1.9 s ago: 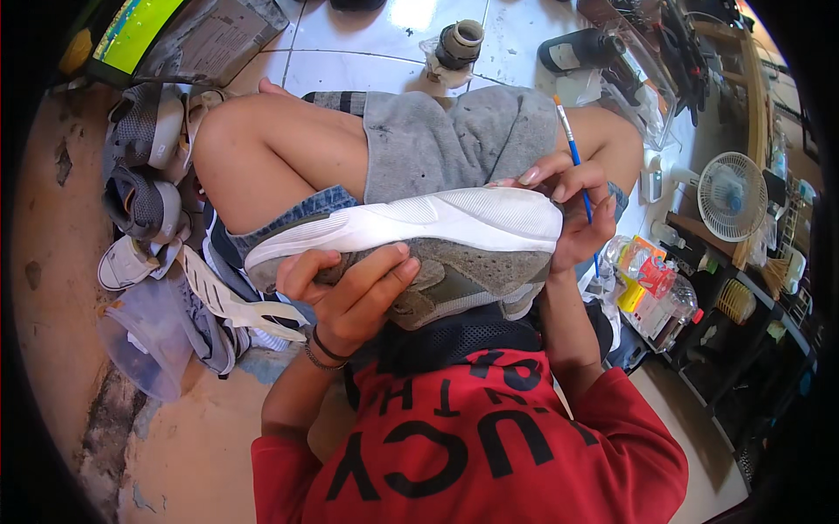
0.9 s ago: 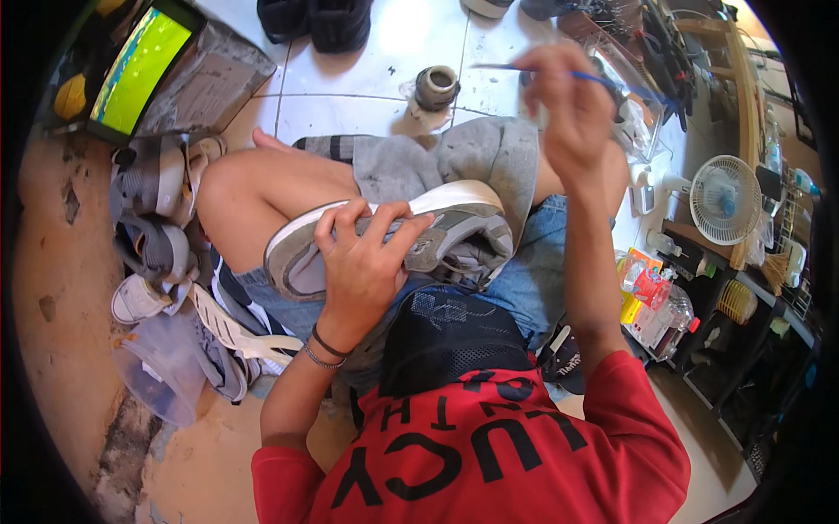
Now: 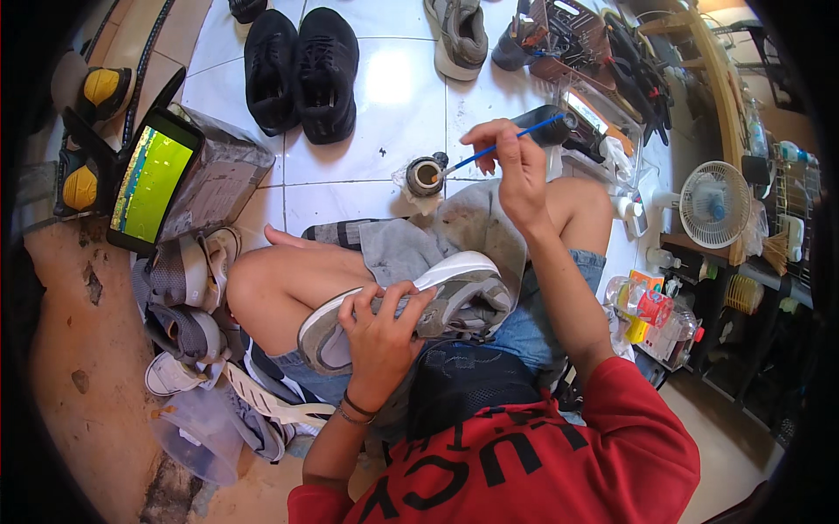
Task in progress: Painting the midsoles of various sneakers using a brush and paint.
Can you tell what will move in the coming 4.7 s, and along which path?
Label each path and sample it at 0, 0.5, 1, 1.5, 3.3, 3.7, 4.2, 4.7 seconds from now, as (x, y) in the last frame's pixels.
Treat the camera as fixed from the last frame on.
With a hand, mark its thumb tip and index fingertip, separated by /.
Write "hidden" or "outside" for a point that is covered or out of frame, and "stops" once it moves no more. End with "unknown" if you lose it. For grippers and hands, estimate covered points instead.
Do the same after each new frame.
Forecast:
grey-olive sneaker with white midsole: (409, 307) (413, 314) (423, 335) (421, 336) (435, 352) (488, 431) (504, 449) (510, 453)
blue-handled paintbrush: (498, 145) (542, 182) (508, 256) (507, 277) (576, 254) (585, 364) (601, 381) (610, 385)
left hand: (421, 328)/(429, 292) (461, 342)/(447, 288) (445, 343)/(453, 333) (449, 345)/(455, 333) (441, 367)/(453, 362) (439, 434)/(444, 436) (442, 453)/(434, 451) (447, 460)/(436, 456)
right hand: (505, 129)/(467, 146) (586, 179)/(537, 172) (483, 260)/(485, 253) (476, 291)/(481, 289) (577, 264)/(549, 265) (636, 389)/(563, 402) (648, 410)/(568, 403) (652, 422)/(575, 406)

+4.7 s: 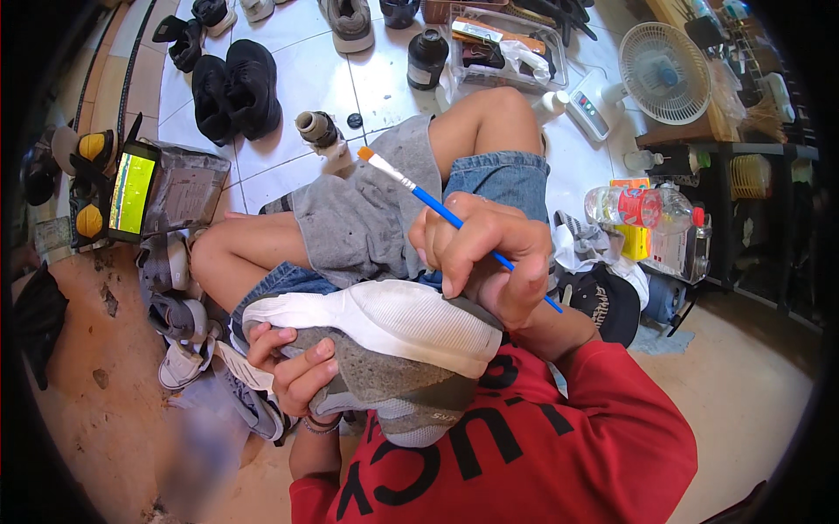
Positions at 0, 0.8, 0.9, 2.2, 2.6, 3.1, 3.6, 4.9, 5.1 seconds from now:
grey-olive sneaker with white midsole: (378, 348) (369, 345) (360, 349) (419, 358) (425, 349) (420, 351) (415, 349) (399, 349) (407, 336)
blue-handled paintbrush: (459, 225) (515, 197) (543, 244) (513, 207) (486, 221) (475, 223) (466, 223) (429, 227) (431, 80)
left hand: (346, 377)/(333, 371) (355, 371)/(360, 378) (354, 372)/(364, 381) (439, 365)/(435, 248) (447, 355)/(439, 246) (442, 363)/(435, 251) (440, 353)/(429, 251) (433, 349)/(439, 253) (420, 346)/(424, 249)
right hand: (560, 273)/(449, 280) (594, 297)/(486, 286) (563, 352)/(484, 319) (446, 361)/(458, 332) (475, 368)/(457, 328) (477, 389)/(448, 330) (477, 394)/(442, 327) (493, 391)/(436, 322) (570, 97)/(423, 93)

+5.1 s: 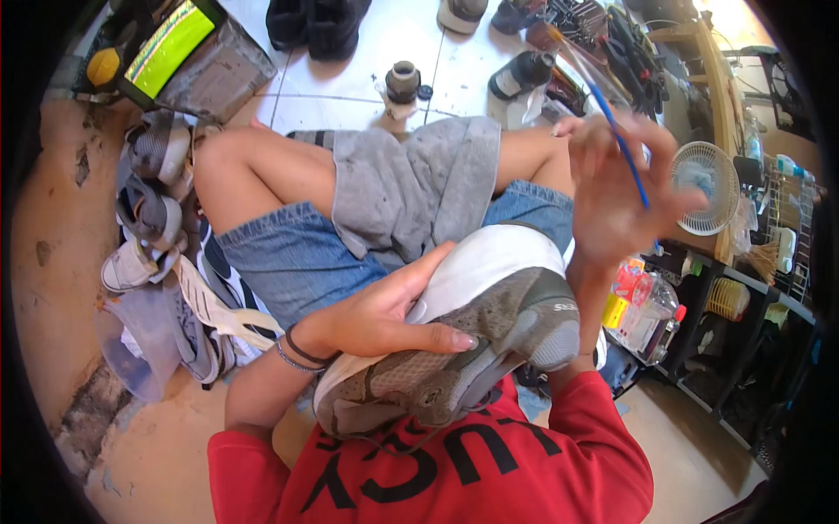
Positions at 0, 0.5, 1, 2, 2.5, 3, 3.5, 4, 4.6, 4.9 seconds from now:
grey-olive sneaker with white midsole: (448, 330) (334, 247) (342, 235) (345, 238) (344, 239) (363, 239) (368, 245) stops
blue-handled paintbrush: (613, 128) (476, 47) (452, 55) (489, 59) (479, 69) (490, 111) (437, 203) (441, 195) (438, 194) (443, 178)
left hand: (468, 345)/(488, 251) (327, 236)/(319, 185) (337, 231)/(335, 180) (337, 232)/(334, 181) (340, 229)/(337, 180) (376, 215)/(357, 175) (381, 213)/(355, 178) stops
right hand: (694, 207)/(604, 134) (464, 34)/(444, 55) (425, 45)/(415, 58) (504, 45)/(473, 60) (479, 54)/(470, 67) (490, 110)/(495, 104) (392, 213)/(405, 196) (395, 205)/(405, 191) (394, 197)/(404, 186) (397, 181)/(410, 173)

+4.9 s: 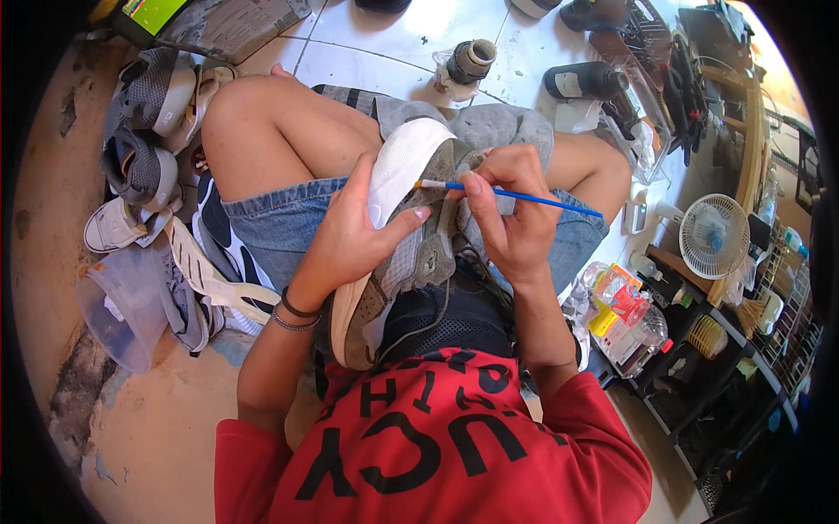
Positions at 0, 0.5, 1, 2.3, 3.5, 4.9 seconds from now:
grey-olive sneaker with white midsole: (402, 244) (402, 244) (402, 244) (399, 243) (516, 328) (456, 230)
blue-handled paintbrush: (509, 194) (483, 237) (491, 232) (512, 199) (605, 249) (487, 214)
left hand: (425, 210)/(400, 158) (425, 212)/(396, 155) (428, 211)/(397, 157) (426, 213)/(402, 158) (450, 425)/(498, 289) (409, 293)/(413, 222)
right hand: (455, 184)/(472, 178) (432, 221)/(446, 210) (442, 213)/(457, 202) (461, 183)/(477, 179) (524, 301)/(565, 270) (444, 243)/(446, 215)

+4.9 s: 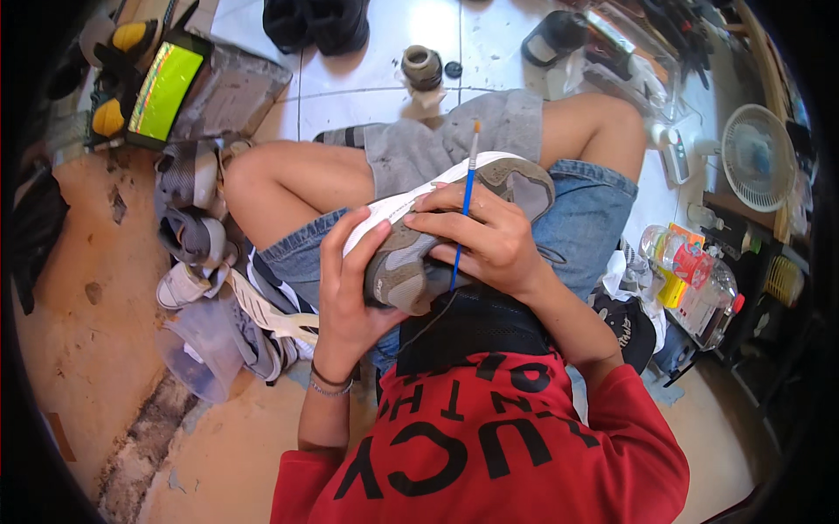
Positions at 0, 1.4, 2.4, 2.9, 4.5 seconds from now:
grey-olive sneaker with white midsole: (443, 229) (435, 213) (431, 217) (430, 218) (423, 222)
blue-handled paintbrush: (467, 206) (464, 28) (503, 51) (508, 56) (448, 208)
left hand: (424, 298)/(392, 231) (414, 258)/(389, 211) (416, 257)/(390, 209) (417, 255)/(387, 206) (408, 259)/(398, 230)
right hand: (438, 244)/(418, 218) (437, 11)/(445, 31) (501, 39)/(488, 47) (516, 38)/(502, 51) (408, 226)/(410, 210)

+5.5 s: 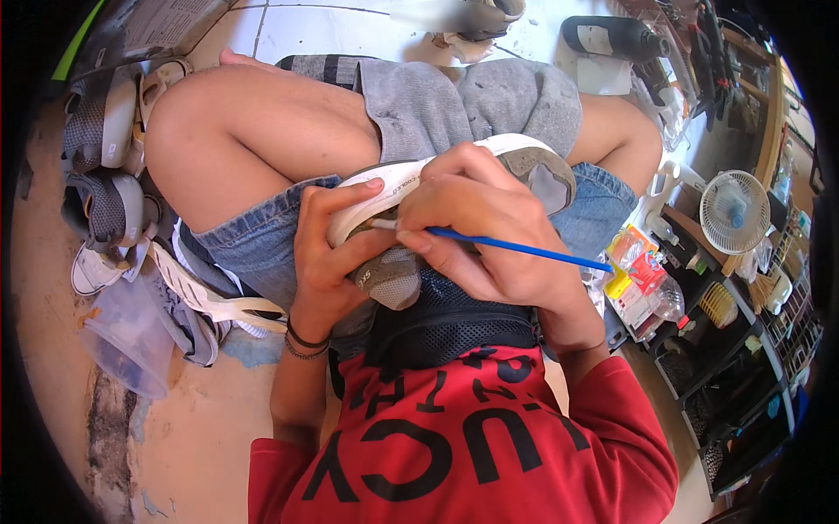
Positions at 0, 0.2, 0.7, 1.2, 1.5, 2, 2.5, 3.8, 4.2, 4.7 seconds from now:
grey-olive sneaker with white midsole: (439, 216) (436, 216) (435, 215) (435, 216) (438, 214) (458, 213) (455, 211) (456, 215) (447, 218) (440, 224)
blue-handled paintbrush: (488, 242) (508, 231) (500, 254) (504, 228) (508, 233) (637, 40) (582, 7) (647, 62) (569, 135) (519, 194)
left hand: (405, 260)/(406, 224) (407, 261)/(404, 226) (404, 261)/(406, 223) (407, 262)/(408, 222) (408, 259)/(408, 219) (404, 262)/(404, 223) (408, 264)/(407, 224) (406, 285)/(417, 212) (397, 277)/(420, 218) (398, 277)/(420, 221)
right hand: (419, 243)/(422, 222) (431, 232)/(434, 217) (430, 236)/(429, 222) (437, 227)/(438, 214) (442, 221)/(448, 209) (656, 22)/(584, 23) outside (704, 76)/(628, 22) (552, 137)/(536, 126) (455, 211)/(465, 196)

